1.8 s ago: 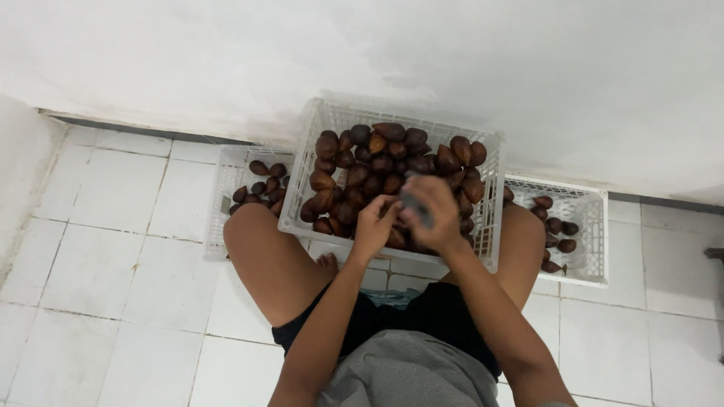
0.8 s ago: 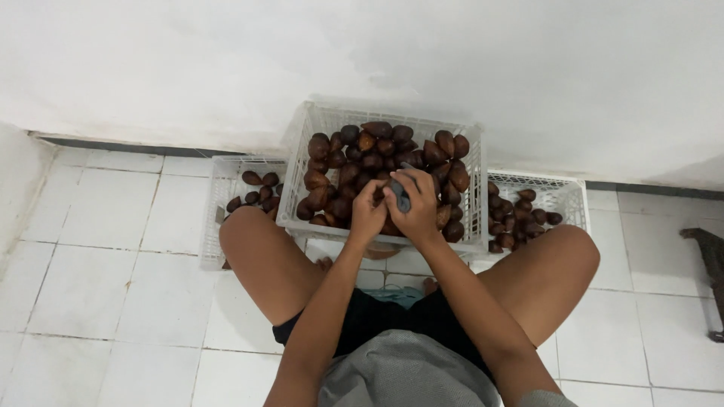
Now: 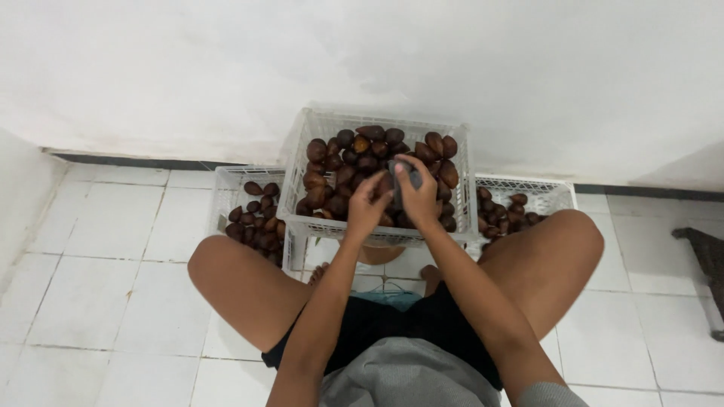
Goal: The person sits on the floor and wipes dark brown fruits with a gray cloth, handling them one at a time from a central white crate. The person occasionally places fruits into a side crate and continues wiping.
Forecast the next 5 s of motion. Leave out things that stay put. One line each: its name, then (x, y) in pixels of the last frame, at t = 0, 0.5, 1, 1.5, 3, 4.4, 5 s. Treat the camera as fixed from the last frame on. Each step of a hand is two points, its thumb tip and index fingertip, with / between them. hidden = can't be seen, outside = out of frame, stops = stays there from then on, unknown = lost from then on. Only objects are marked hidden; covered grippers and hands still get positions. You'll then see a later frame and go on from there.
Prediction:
gray cloth: (404, 177) (400, 169) (434, 148) (423, 140) (402, 164) (422, 136) (390, 157)
dark brown salak fruit: (386, 184) (377, 187) (403, 166) (393, 164) hidden (407, 185) hidden
left hand: (394, 190)/(385, 171) (395, 191)/(387, 178) (408, 177)/(402, 153) (396, 165)/(395, 153) (399, 184)/(401, 176) (408, 188)/(409, 174) (386, 180)/(385, 169)
right hand: (399, 164)/(397, 155) (392, 155)/(386, 156) (422, 136)/(423, 134) (412, 135)/(417, 124) (390, 164)/(393, 148) (419, 135)/(425, 121) (389, 173)/(381, 153)

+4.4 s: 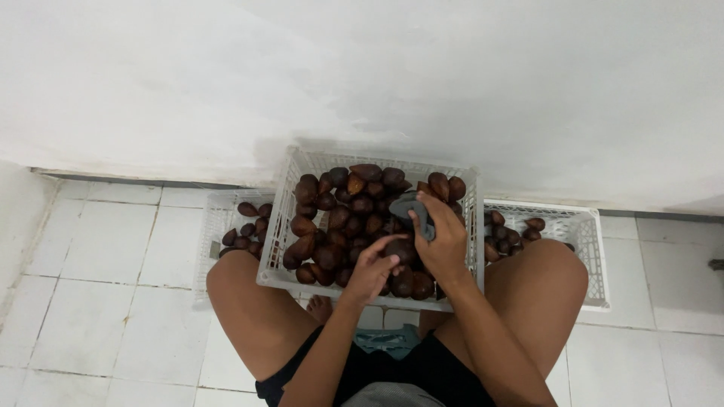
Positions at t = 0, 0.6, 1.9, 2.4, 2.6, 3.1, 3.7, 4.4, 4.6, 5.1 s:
gray cloth: (413, 211) (375, 236) (389, 238) (417, 228) (419, 226) (403, 232) (410, 236) (424, 219) (425, 222) (414, 226)
dark brown salak fruit: (399, 250) hidden hidden (398, 249) (394, 243) (399, 254) (409, 264) (396, 242) (393, 238) (382, 239)
left hand: (400, 256)/(402, 236) (376, 240)/(376, 225) (385, 249)/(390, 248) (389, 249)/(402, 248) (384, 241)/(400, 251) (402, 257)/(410, 253) (411, 269)/(414, 248) (399, 255)/(391, 227) (396, 253)/(386, 226) (390, 246)/(378, 229)
right hand: (410, 210)/(417, 194) (374, 256)/(365, 232) (379, 247)/(380, 226) (412, 222)/(422, 232) (412, 228)/(419, 219) (402, 220)/(408, 234) (410, 216)/(406, 236) (439, 196)/(424, 209) (420, 205)/(420, 209) (397, 229)/(410, 218)

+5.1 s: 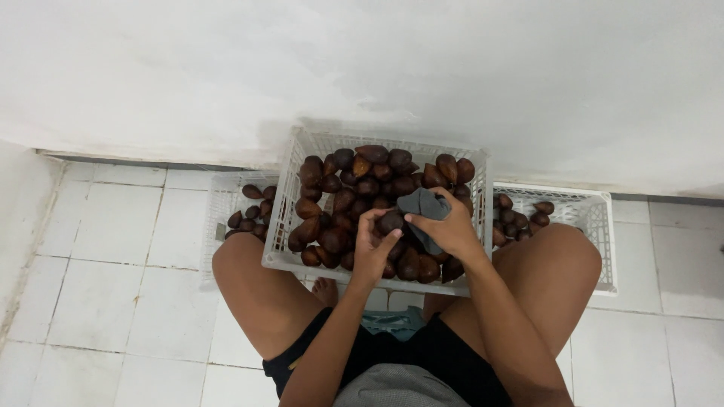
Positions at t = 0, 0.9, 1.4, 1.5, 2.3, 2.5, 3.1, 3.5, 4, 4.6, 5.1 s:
gray cloth: (423, 210) (414, 216) (413, 215) (413, 216) (411, 216) (410, 216) (413, 216) (422, 205) (411, 222) (421, 219) (390, 222)
dark brown salak fruit: (390, 223) (386, 227) (386, 228) (386, 227) (385, 226) (385, 226) (386, 227) (389, 218) (386, 218) (387, 219) (377, 230)
right hand: (405, 212)/(419, 201) (397, 226)/(408, 207) (400, 221)/(408, 208) (400, 221)/(408, 207) (397, 226)/(406, 206) (398, 228)/(405, 207) (400, 224)/(406, 204) (409, 208)/(418, 197) (403, 225)/(408, 223) (411, 226)/(409, 213) (379, 230)/(380, 201)

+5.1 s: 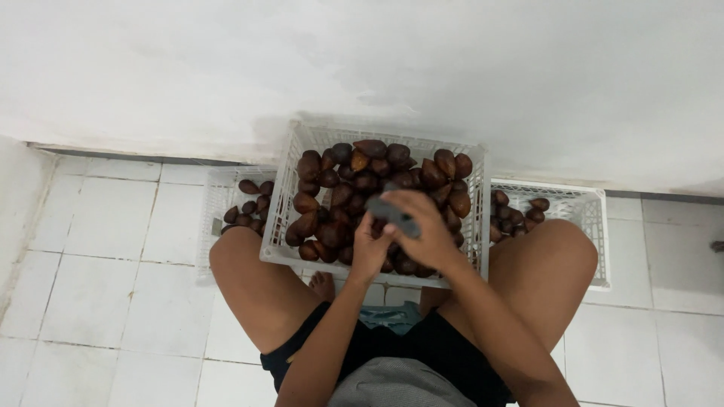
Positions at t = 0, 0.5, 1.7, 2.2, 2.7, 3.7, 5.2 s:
gray cloth: (393, 216) (419, 201) (301, 210) (186, 242) (249, 268) (238, 238) (387, 215)
dark brown salak fruit: (379, 225) (406, 225) (273, 212) (168, 241) hidden hidden hidden
left hand: (399, 221)/(391, 203) (417, 235)/(402, 216) (248, 234)/(250, 221) (75, 242)/(75, 211) (90, 217)/(86, 197) (120, 203)/(114, 190) (375, 215)/(364, 186)
right hand: (381, 224)/(383, 195) (444, 173)/(422, 184) (282, 203)/(300, 180) (154, 242)/(191, 216) (232, 254)/(265, 257) (222, 225)/(246, 227) (407, 202)/(409, 182)

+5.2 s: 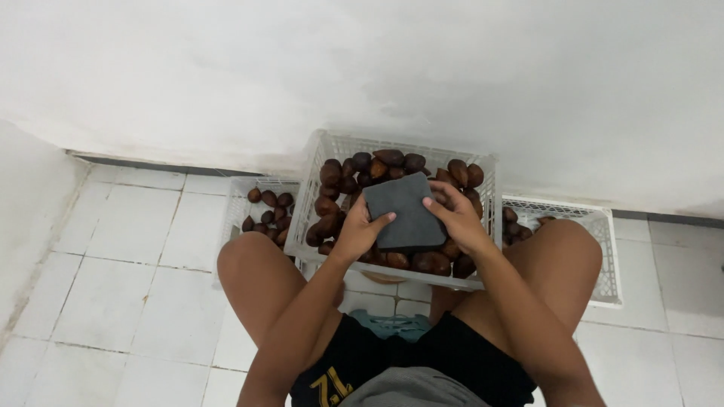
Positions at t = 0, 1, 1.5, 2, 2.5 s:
gray cloth: (404, 213) (409, 213) (406, 207) (404, 212) (410, 227)
left hand: (392, 212)/(382, 187) (409, 219)/(409, 203) (407, 218)/(407, 199) (400, 200)/(397, 190) (405, 204)/(405, 200)
right hand: (424, 199)/(424, 183) (443, 190)/(453, 178) (416, 217)/(427, 191) (413, 220)/(422, 195) (411, 224)/(412, 205)

